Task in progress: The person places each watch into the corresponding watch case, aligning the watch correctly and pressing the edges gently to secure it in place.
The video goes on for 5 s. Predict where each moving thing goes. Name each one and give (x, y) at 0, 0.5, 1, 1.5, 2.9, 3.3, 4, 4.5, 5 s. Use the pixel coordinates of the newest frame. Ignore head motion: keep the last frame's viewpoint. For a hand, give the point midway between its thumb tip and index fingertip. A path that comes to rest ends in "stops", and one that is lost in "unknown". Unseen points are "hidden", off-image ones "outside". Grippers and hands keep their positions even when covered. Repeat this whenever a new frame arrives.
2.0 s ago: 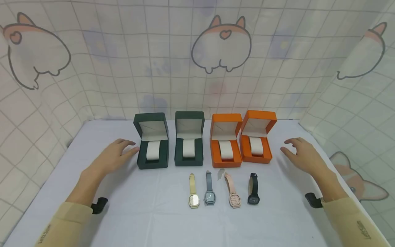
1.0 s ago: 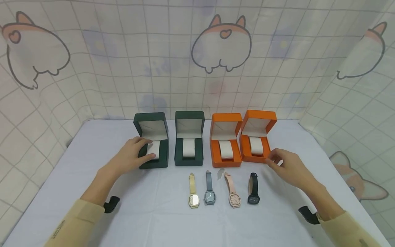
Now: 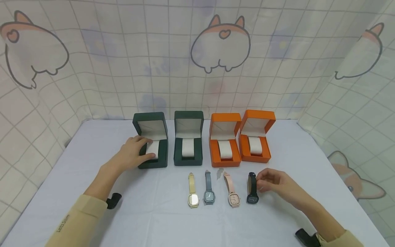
black wristwatch: (252, 193) (252, 192) (250, 190) (251, 190) (250, 170) (247, 168) (242, 165) (239, 165) (235, 162)
left hand: (155, 148) (155, 147) (154, 148) (154, 148) (153, 147) (154, 146) (152, 143) (152, 140) (156, 141)
right hand: (253, 179) (250, 185) (246, 182) (244, 186) (247, 166) (244, 165) (239, 163) (237, 162) (233, 160)

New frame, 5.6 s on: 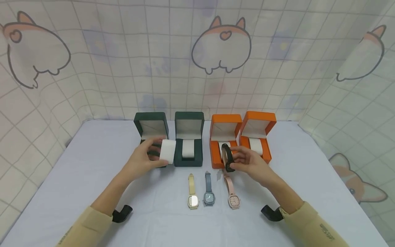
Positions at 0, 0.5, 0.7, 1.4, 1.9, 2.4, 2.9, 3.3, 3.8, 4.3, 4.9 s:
black wristwatch: (229, 159) (226, 155) (223, 155) (217, 156) (214, 158) (213, 159) (212, 159) stops
white watch cushion: (167, 152) (180, 154) (186, 156) (198, 159) (201, 159) (202, 159) (203, 159) (202, 157) stops
left hand: (167, 149) (180, 151) (185, 153) (197, 156) (199, 157) (201, 156) (201, 156) (201, 154) (198, 152) stops
right hand: (227, 156) (224, 152) (222, 152) (216, 152) (213, 153) (212, 153) (210, 152) (208, 153) (206, 155) stops

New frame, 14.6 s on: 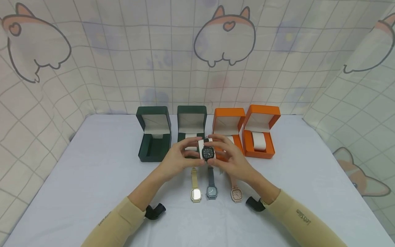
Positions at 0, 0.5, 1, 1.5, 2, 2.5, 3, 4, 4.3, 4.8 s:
black wristwatch: (208, 152) (206, 152) (206, 151) (206, 151) (205, 150) (203, 149) (200, 150) (179, 148) (173, 146) (161, 143)
white watch cushion: (206, 150) (205, 150) (205, 151) (205, 151) (205, 151) (203, 150) (200, 151) (179, 149) (173, 147) (162, 145)
left hand: (202, 149) (202, 149) (201, 150) (202, 151) (202, 149) (200, 149) (197, 150) (177, 148) (171, 146) (160, 143)

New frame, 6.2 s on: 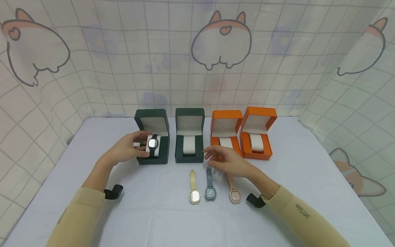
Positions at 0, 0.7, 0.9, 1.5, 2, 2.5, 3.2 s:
left hand: (152, 144) (151, 145) (152, 146) (148, 141) (138, 126) (142, 110) (148, 108)
right hand: (205, 157) (203, 157) (202, 158) (193, 150) (182, 133) (168, 115) (156, 110)

